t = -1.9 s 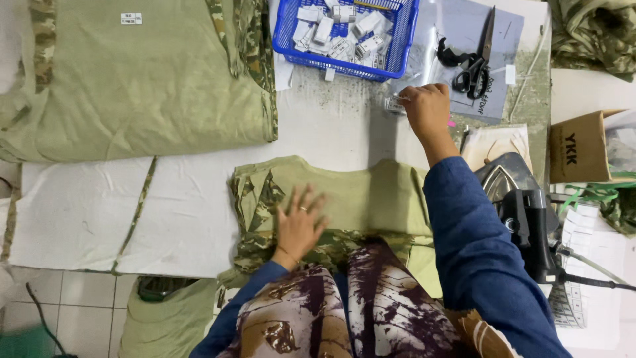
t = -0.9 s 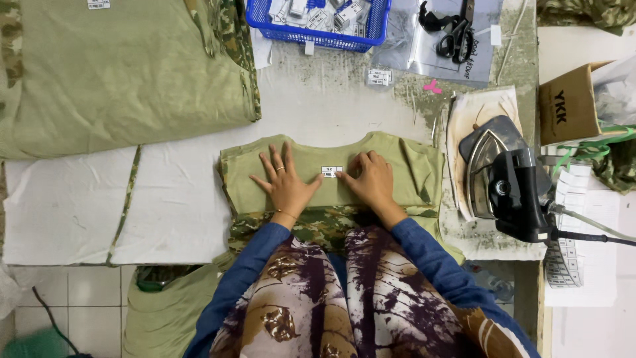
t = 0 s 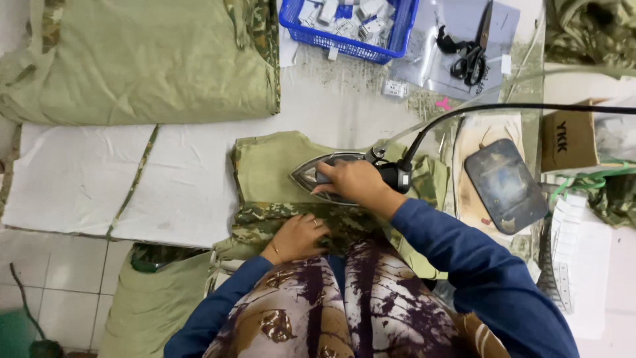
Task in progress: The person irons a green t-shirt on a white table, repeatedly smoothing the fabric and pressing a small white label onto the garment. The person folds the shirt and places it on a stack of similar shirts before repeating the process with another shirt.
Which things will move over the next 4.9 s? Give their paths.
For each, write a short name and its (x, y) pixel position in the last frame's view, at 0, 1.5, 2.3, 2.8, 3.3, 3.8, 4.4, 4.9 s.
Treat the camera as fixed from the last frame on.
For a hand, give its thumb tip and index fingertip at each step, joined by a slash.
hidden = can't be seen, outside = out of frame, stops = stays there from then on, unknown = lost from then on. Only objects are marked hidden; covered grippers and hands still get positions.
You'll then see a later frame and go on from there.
black steam iron: (350, 177) (521, 202) (521, 202) (521, 202) (521, 202) (521, 202) (469, 186) (415, 175)
small white label: (396, 88) (396, 88) (397, 86) (381, 127) (345, 177) stops
left hand: (325, 253)/(325, 234) (279, 139)/(271, 140) (311, 168)/(305, 145) (310, 167)/(302, 146) (335, 180)/(306, 145) (333, 177)/(310, 145) (293, 183)/(282, 172) (322, 240)/(318, 233)
right hand: (319, 194)/(321, 167) (411, 158)/(412, 151) (398, 89)/(400, 88) (380, 133)/(386, 124) (350, 181)/(370, 174) (351, 183)/(372, 173) (434, 169)/(455, 157) (397, 158)/(414, 146)

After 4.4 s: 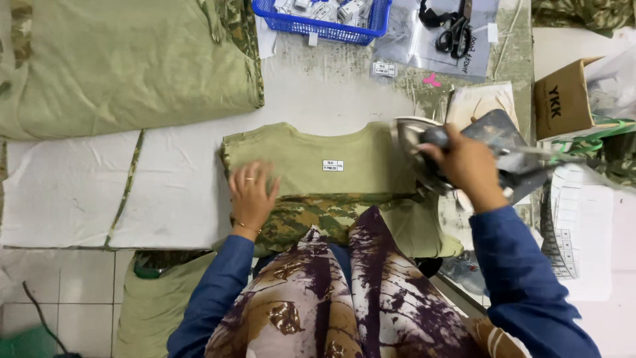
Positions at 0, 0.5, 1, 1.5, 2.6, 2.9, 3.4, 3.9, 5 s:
black steam iron: (459, 162) (404, 156) (530, 177) (525, 174) (525, 174) (525, 174) (525, 174) (525, 174) (402, 159)
small white label: (385, 69) (385, 69) (385, 69) (385, 69) (389, 68) (334, 165) stops
left hand: (281, 177)/(270, 167) (318, 231)/(313, 225) (334, 200)/(320, 191) (271, 150)/(266, 150) (290, 160)/(278, 136) (306, 163)/(293, 139) (323, 173)/(293, 138) (319, 168)/(296, 139) (223, 164)/(212, 152)
right hand: (421, 148)/(442, 134) (383, 141)/(400, 127) (454, 152)/(496, 128) (411, 145)/(412, 143) (394, 63)/(395, 58) (344, 166)/(346, 162) (344, 170)/(358, 160) (360, 161)/(375, 145) (378, 150)/(390, 127)

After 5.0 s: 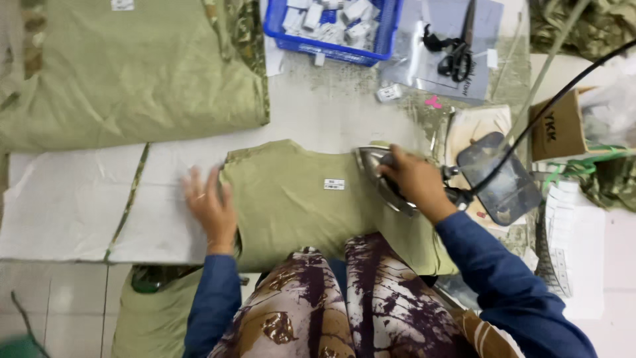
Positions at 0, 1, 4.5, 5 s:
black steam iron: (402, 181) (519, 180) stops
stack of green t-shirts: (328, 204) (324, 199) (113, 56) (113, 56)
left hand: (227, 181)/(216, 169) (262, 274)/(245, 260) unknown
right hand: (379, 171)/(391, 149) (454, 273)/(436, 249) unknown

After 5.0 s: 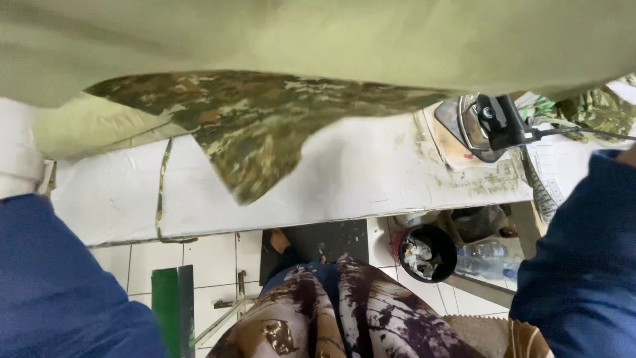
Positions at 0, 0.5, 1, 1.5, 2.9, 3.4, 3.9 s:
stack of green t-shirts: hidden (341, 231) (337, 170) (335, 170) (340, 194) (342, 200) (341, 176)

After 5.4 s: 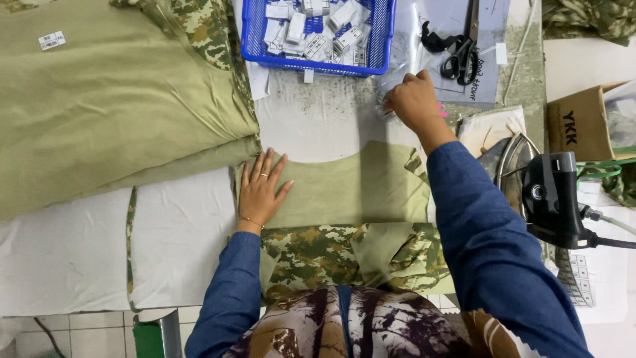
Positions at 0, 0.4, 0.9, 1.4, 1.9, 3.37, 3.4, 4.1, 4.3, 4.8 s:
black steam iron: (545, 196) (545, 196) (545, 196) (545, 196) (545, 196) (482, 188) (501, 192) (530, 217) stops
small white label: (388, 107) (387, 105) (325, 190) (325, 188) (325, 186) (324, 189) (324, 189) (324, 189) (324, 189) hidden
left hand: (292, 184)/(286, 157) (291, 184)/(286, 157) (301, 190)/(274, 165) (315, 196)/(278, 163) (314, 192)/(277, 162) (298, 245)/(295, 237) (298, 245)/(296, 237) (338, 268)/(334, 244) (274, 237)/(273, 225) (282, 190)/(265, 185)
right hand: (390, 102)/(392, 101) (392, 107)/(390, 92) (330, 191)/(344, 172) (337, 191)/(355, 178) (337, 190)/(356, 179) (469, 160)/(497, 158) (486, 161)/(515, 161) (427, 192)/(427, 188) (444, 189)/(446, 180) (395, 182)/(412, 169)

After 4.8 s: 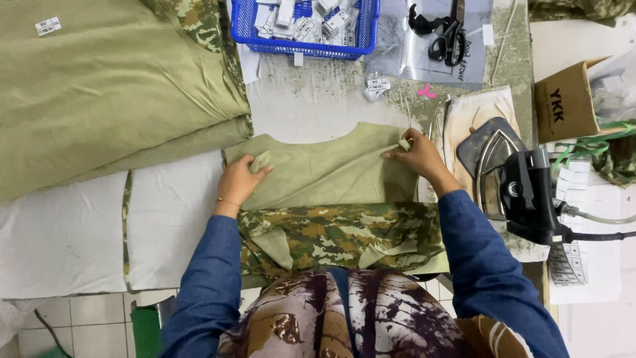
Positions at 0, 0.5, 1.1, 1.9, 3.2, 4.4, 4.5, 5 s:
black steam iron: (519, 191) (519, 191) (519, 191) (519, 191) (519, 191) (314, 169) (318, 161) (491, 187)
small white label: (378, 86) (378, 86) (375, 79) (321, 159) (318, 162) hidden hidden (315, 164)
left hand: (272, 166)/(256, 163) (255, 147)/(245, 149) (293, 167)/(289, 142) (299, 166)/(264, 142) (309, 169)/(269, 136) (250, 160)/(240, 143) (247, 161)/(237, 145) (299, 246)/(299, 232)
right hand: (385, 159)/(401, 146) (391, 138)/(394, 134) (376, 93)/(376, 91) (333, 165)/(343, 153) (332, 167)/(343, 152) (279, 183)/(279, 154) (285, 171)/(289, 142) (500, 146)/(523, 156)

